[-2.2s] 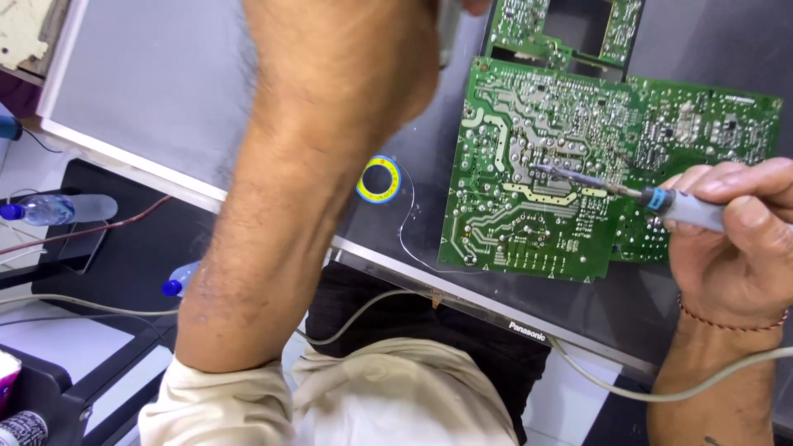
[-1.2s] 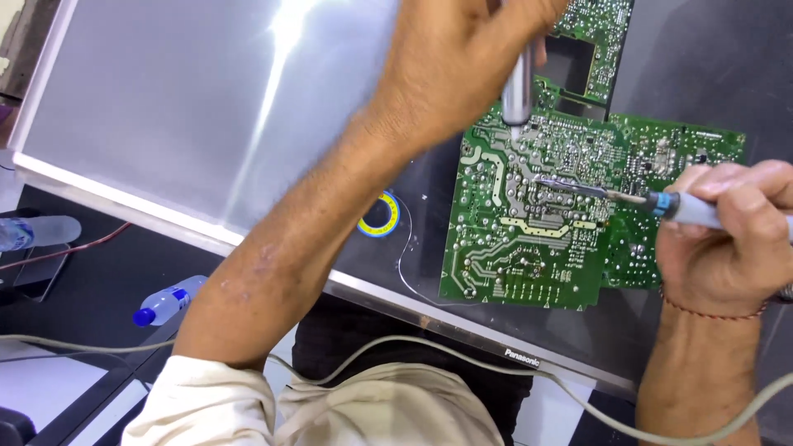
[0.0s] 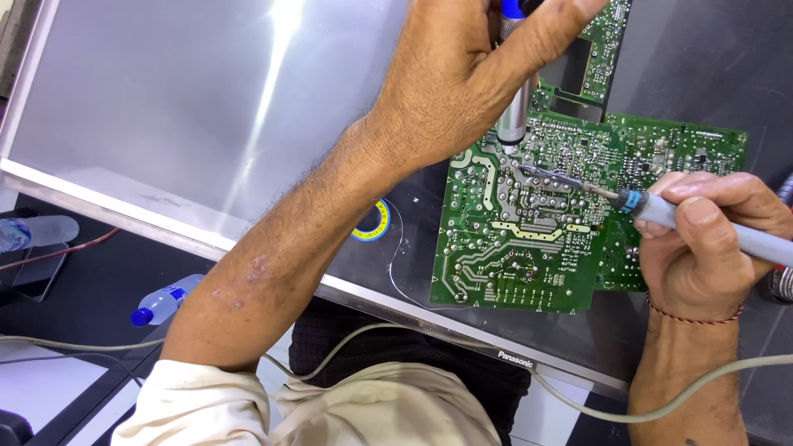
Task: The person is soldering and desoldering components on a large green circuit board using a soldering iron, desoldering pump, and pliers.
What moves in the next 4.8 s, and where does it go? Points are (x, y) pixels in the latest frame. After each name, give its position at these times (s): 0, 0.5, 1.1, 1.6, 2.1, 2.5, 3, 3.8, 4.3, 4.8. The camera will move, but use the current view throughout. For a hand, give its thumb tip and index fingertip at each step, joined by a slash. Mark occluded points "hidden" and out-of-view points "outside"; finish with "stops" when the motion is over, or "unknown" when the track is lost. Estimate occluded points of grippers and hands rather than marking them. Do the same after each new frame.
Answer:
grey soldering iron: (652, 208) (650, 206) (649, 209) (646, 210) (637, 225) (630, 232) (630, 231) (629, 227) (636, 217) (635, 217)
blue and silver desoldering pump: (517, 40) (494, 45) (510, 40) (511, 42) (514, 44) (518, 42) (508, 42) (450, 81) (443, 85) (446, 92)
left hand: outside/(557, 14) outside/(507, 39) outside/(536, 20) (584, 2)/(543, 20) (588, 7)/(544, 28) (591, 4)/(554, 19) outside/(532, 21) (483, 117)/(455, 78) (495, 111)/(454, 84) (489, 132)/(465, 111)
right hand: (689, 203)/(683, 202) (683, 205)/(681, 200) (684, 208)/(681, 203) (682, 209)/(680, 206) (659, 234)/(674, 223) (659, 236)/(658, 227) (655, 235)/(656, 225) (656, 232)/(655, 222) (668, 220)/(665, 211) (664, 219)/(661, 208)

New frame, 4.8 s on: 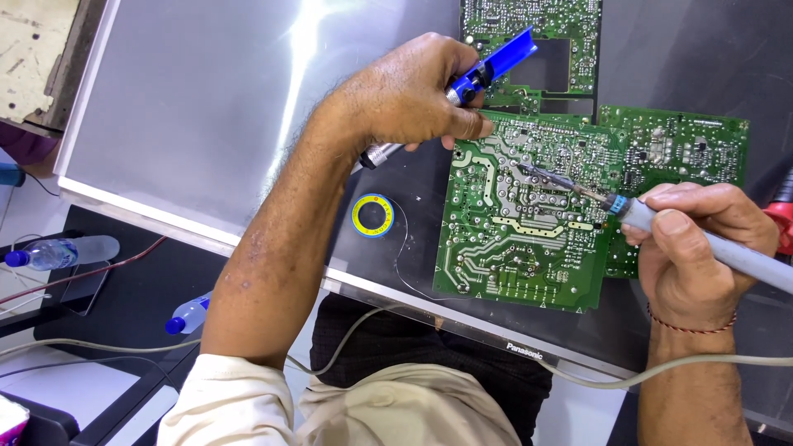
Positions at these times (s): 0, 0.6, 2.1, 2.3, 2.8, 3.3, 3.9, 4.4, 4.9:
grey soldering iron: (636, 213) (636, 215) (623, 229) (620, 232) (625, 229) (627, 228) (624, 230) (633, 223) (626, 229)
right hand: (663, 215)/(661, 204) (661, 214)/(663, 207) (636, 233)/(652, 225) (634, 240)/(651, 230) (640, 234)/(656, 231) (645, 236)/(662, 230) (642, 235)/(658, 229) (655, 223)/(666, 222) (644, 232)/(660, 226)

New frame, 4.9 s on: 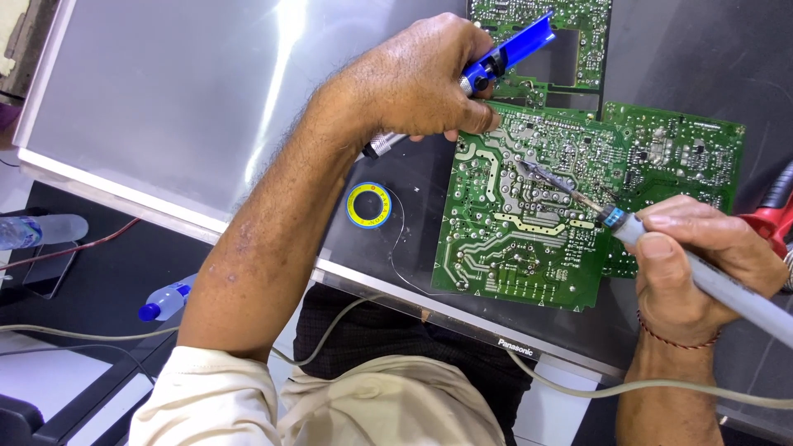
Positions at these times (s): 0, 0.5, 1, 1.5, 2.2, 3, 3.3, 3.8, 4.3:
grey soldering iron: (628, 229) (637, 227) (628, 225) (634, 226) (631, 232) (620, 237) (596, 258) (591, 257) (569, 268)
right hand: (648, 233)/(663, 228) (655, 231)/(669, 225) (646, 231)/(660, 223) (655, 232)/(666, 224) (648, 238)/(665, 234) (634, 249)/(654, 241) (594, 277)/(610, 268) (587, 274)/(603, 265) (560, 280)/(570, 279)

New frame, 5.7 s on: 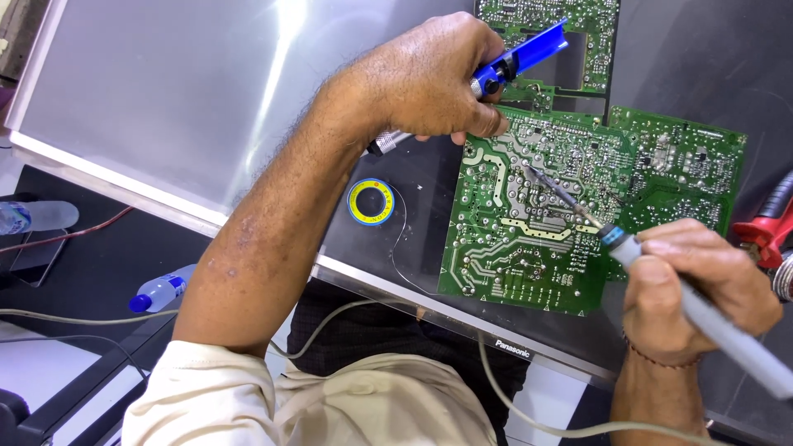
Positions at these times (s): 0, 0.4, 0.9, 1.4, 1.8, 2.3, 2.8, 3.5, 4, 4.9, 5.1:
grey soldering iron: (626, 250) (650, 236) (641, 224) (643, 221) (645, 221) (636, 232) (635, 237) (637, 229) (641, 226) (645, 219) (644, 219)
blue and silver desoldering pump: (472, 89) (471, 89) (470, 90) (469, 89) (470, 88) (470, 89) (455, 41) (615, 42) (584, 66) (557, 101) (518, 118)
left hand: (497, 130)/(479, 111) (494, 131)/(477, 109) (496, 131)/(477, 110) (495, 132)/(475, 111) (497, 132)/(474, 111) (497, 131)/(474, 110) outside/(524, 13) (703, 22)/(675, 9) (642, 76)/outside (613, 122)/(602, 96) (574, 141)/(568, 113)
right hand: (650, 257)/(665, 258) (680, 238)/(684, 246) (671, 221)/(675, 229) (673, 218)/(675, 232) (675, 218)/(678, 232) (668, 228)/(669, 238) (664, 231)/(669, 235) (667, 225)/(671, 231) (667, 224)/(672, 228) (675, 213)/(666, 221) (673, 213)/(666, 219)

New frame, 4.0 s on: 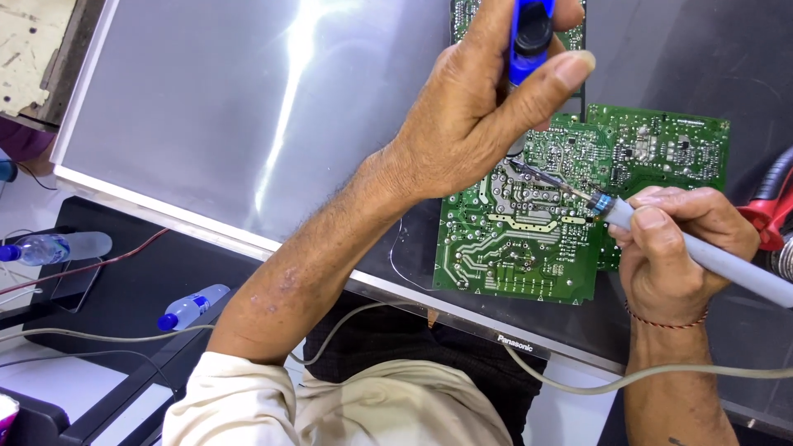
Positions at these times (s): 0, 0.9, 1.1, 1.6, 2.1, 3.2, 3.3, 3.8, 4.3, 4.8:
grey soldering iron: (619, 212) (624, 205) (624, 205) (624, 206) (627, 207) (627, 216) (626, 216) (624, 217) (614, 227) (624, 207)
blue and silver desoldering pump: (527, 68) (498, 98) (470, 116) (515, 118) (496, 71) (493, 56) stops
left hand: (572, 72)/(576, 6) (545, 112)/(537, 91) (518, 131)/(512, 108) (557, 142)/(542, 112) outside/(525, 69) (540, 51)/(531, 54) (541, 54)/(538, 45) (535, 52)/(526, 55) stops
right hand: (643, 207)/(649, 211) (651, 197)/(644, 205) (650, 197)/(644, 204) (650, 200)/(654, 211) (654, 200)/(658, 208) (652, 212)/(659, 217) (649, 213)/(656, 217) (647, 215)/(653, 219) (634, 229)/(648, 227) (652, 199)/(646, 205)

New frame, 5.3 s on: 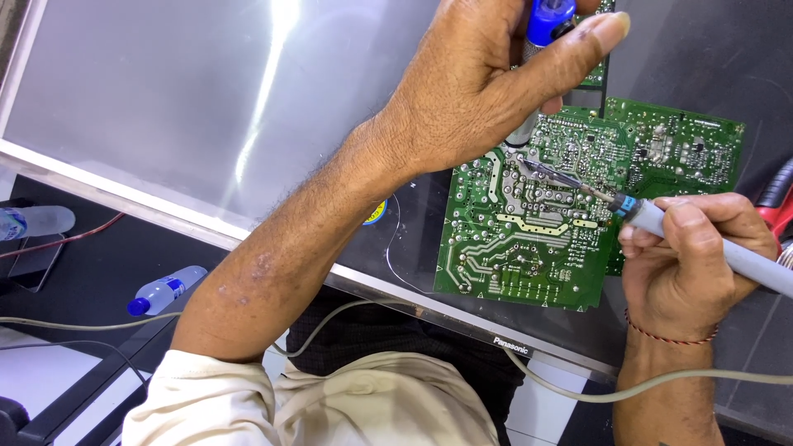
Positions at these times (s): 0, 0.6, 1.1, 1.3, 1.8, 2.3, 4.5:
grey soldering iron: (646, 214) (643, 223) (613, 254) (592, 261) (582, 263) (591, 260) (598, 252)
left hand: (608, 39)/(582, 38) (610, 36)/(579, 41) (609, 36)/(594, 21) (610, 37)/(587, 34) (613, 31)/(589, 20) (613, 28)/(593, 25) (621, 17)/(579, 48)
right hand: (678, 210)/(669, 216) (676, 217)/(675, 230) (626, 279)/(632, 268) (588, 281)/(607, 272) (576, 282)/(593, 274) (592, 279)/(608, 271) (599, 277)/(622, 261)

